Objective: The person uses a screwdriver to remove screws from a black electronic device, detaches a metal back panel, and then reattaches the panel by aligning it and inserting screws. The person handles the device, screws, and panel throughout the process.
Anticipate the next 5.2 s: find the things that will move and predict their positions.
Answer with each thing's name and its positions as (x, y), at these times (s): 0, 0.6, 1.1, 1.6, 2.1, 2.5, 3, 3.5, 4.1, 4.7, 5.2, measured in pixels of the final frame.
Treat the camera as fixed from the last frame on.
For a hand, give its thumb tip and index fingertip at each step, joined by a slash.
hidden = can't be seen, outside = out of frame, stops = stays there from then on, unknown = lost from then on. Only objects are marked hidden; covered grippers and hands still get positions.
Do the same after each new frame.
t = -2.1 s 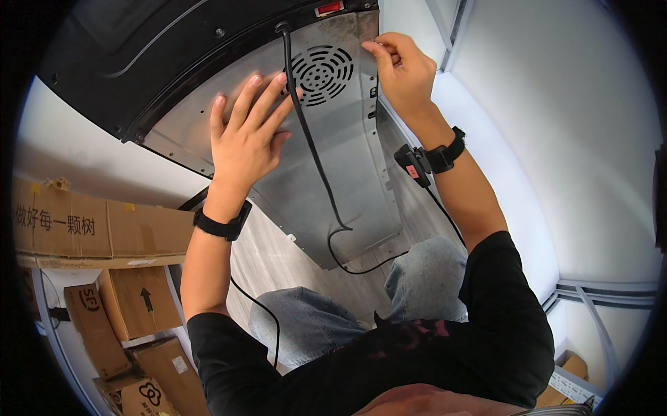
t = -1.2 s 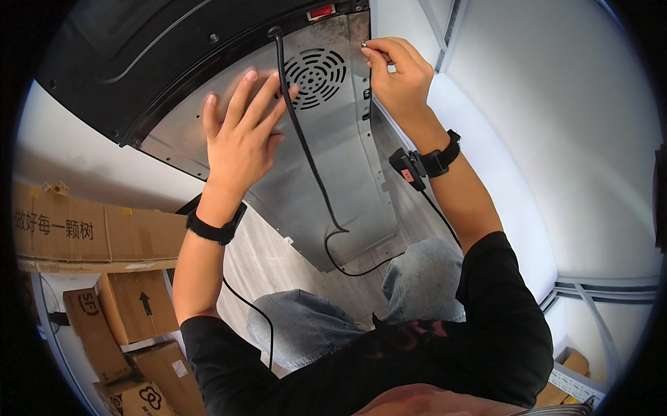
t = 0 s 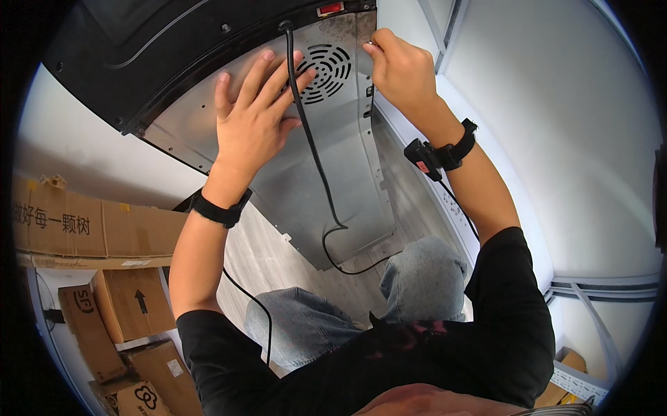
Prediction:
gray-handled screwdriver: hidden hidden hidden hidden hidden (492, 254) (492, 254) (489, 247) (469, 123) (469, 83) (450, 87)
small silver screw: (371, 43) (370, 44) (370, 43) (370, 42) (368, 33) (368, 33) (368, 33) (368, 33) (368, 33) (368, 33) (372, 29)
vented metal back panel: (302, 145) (303, 144) (303, 144) (300, 144) (293, 146) (287, 145) stops
right hand: (370, 44)/(381, 50) (367, 45)/(380, 51) (380, 47)/(379, 49) (363, 56)/(378, 51) (397, 75)/(406, 76) (497, 127)/(499, 132) (499, 242)/(503, 244) (481, 262)/(488, 264) (474, 156)/(477, 137) (484, 137)/(503, 122) (463, 148)/(484, 135)

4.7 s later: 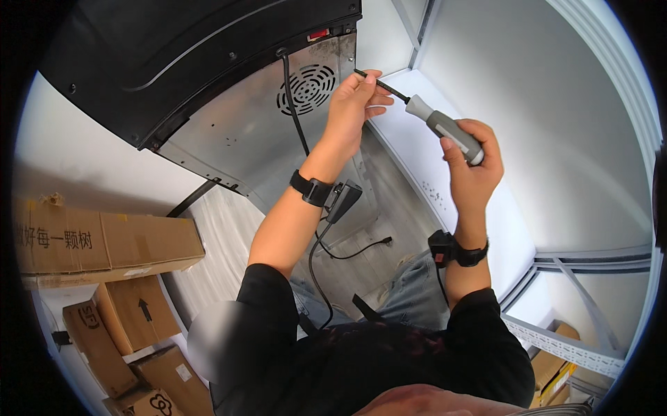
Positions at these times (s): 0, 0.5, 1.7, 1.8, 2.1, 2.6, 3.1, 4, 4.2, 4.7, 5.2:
gray-handled screwdriver: (421, 109) (407, 113) (403, 115) (404, 115) (402, 116) (404, 117) stops
left hand: (369, 76)/(382, 77) (367, 73)/(377, 67) (365, 70)/(374, 71) (366, 70)/(374, 72) (367, 71)/(377, 74) (367, 70)/(380, 76) (387, 82)/(401, 95) (393, 98)/(409, 105) (389, 101)/(403, 102) (394, 103)/(406, 97) (389, 97)/(403, 95)
right hand: (442, 141)/(457, 128) (425, 150)/(442, 139) (423, 150)/(445, 141) (423, 151)/(447, 141) (418, 156)/(439, 141) (420, 153)/(441, 141) (418, 152)/(441, 136) (417, 146)/(439, 135) (412, 151)/(438, 136) stops

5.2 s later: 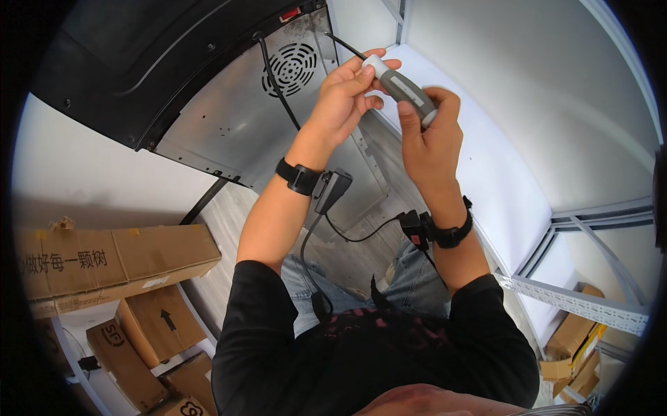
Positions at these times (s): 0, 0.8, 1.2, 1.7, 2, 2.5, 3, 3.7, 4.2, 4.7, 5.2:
gray-handled screwdriver: (380, 71) (380, 71) (379, 71) (419, 82) (440, 119) (463, 167) (468, 174) (479, 83) (274, 106) (234, 133) (278, 207)
small silver screw: hidden hidden hidden hidden hidden hidden (426, 151) (346, 163) (223, 189) (244, 186) (207, 202)
left hand: (370, 60)/(385, 57) (370, 54)/(386, 56) (371, 62)/(384, 54) (393, 78)/(407, 79) (427, 115)/(430, 116) (420, 153)/(420, 148) (425, 151)/(425, 150) (399, 192)/(404, 187) (226, 193)/(224, 189) (243, 189)/(245, 187) (202, 206)/(207, 203)
right hand: (399, 105)/(424, 93) (401, 99)/(423, 95) (407, 98)/(423, 96) (449, 102)/(465, 97) (459, 139)/(463, 127) (465, 178)/(465, 181) (466, 184)/(466, 185) (467, 108)/(472, 92) (271, 146)/(270, 126) (236, 170)/(234, 137) (297, 224)/(293, 205)

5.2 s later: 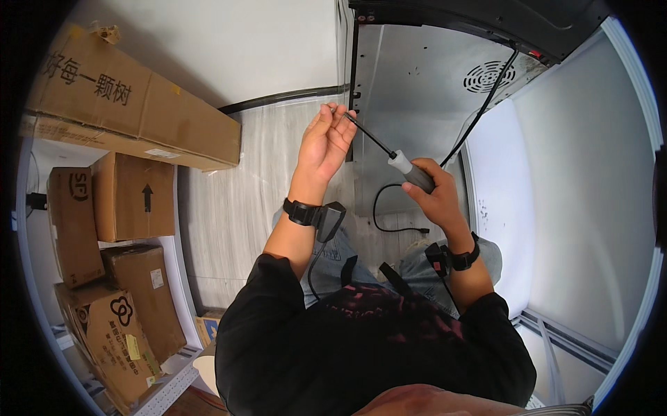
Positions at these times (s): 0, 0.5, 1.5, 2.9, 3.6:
gray-handled screwdriver: (397, 160) (392, 163) (403, 157) (428, 128) (394, 64)
small silver screw: (332, 107) (335, 117) (366, 89) (385, 48) outside
vented metal back panel: (412, 116) (412, 116) (412, 116) (409, 106) (421, 106)
left hand: (323, 108)/(332, 108) (325, 112)/(336, 115) (328, 109)/(330, 109) (354, 130)/(353, 134) (353, 130)/(352, 137)
right hand: (405, 185)/(412, 167) (402, 187)/(409, 167) (403, 183)/(412, 168) (424, 157)/(441, 139) (405, 93)/(421, 76)

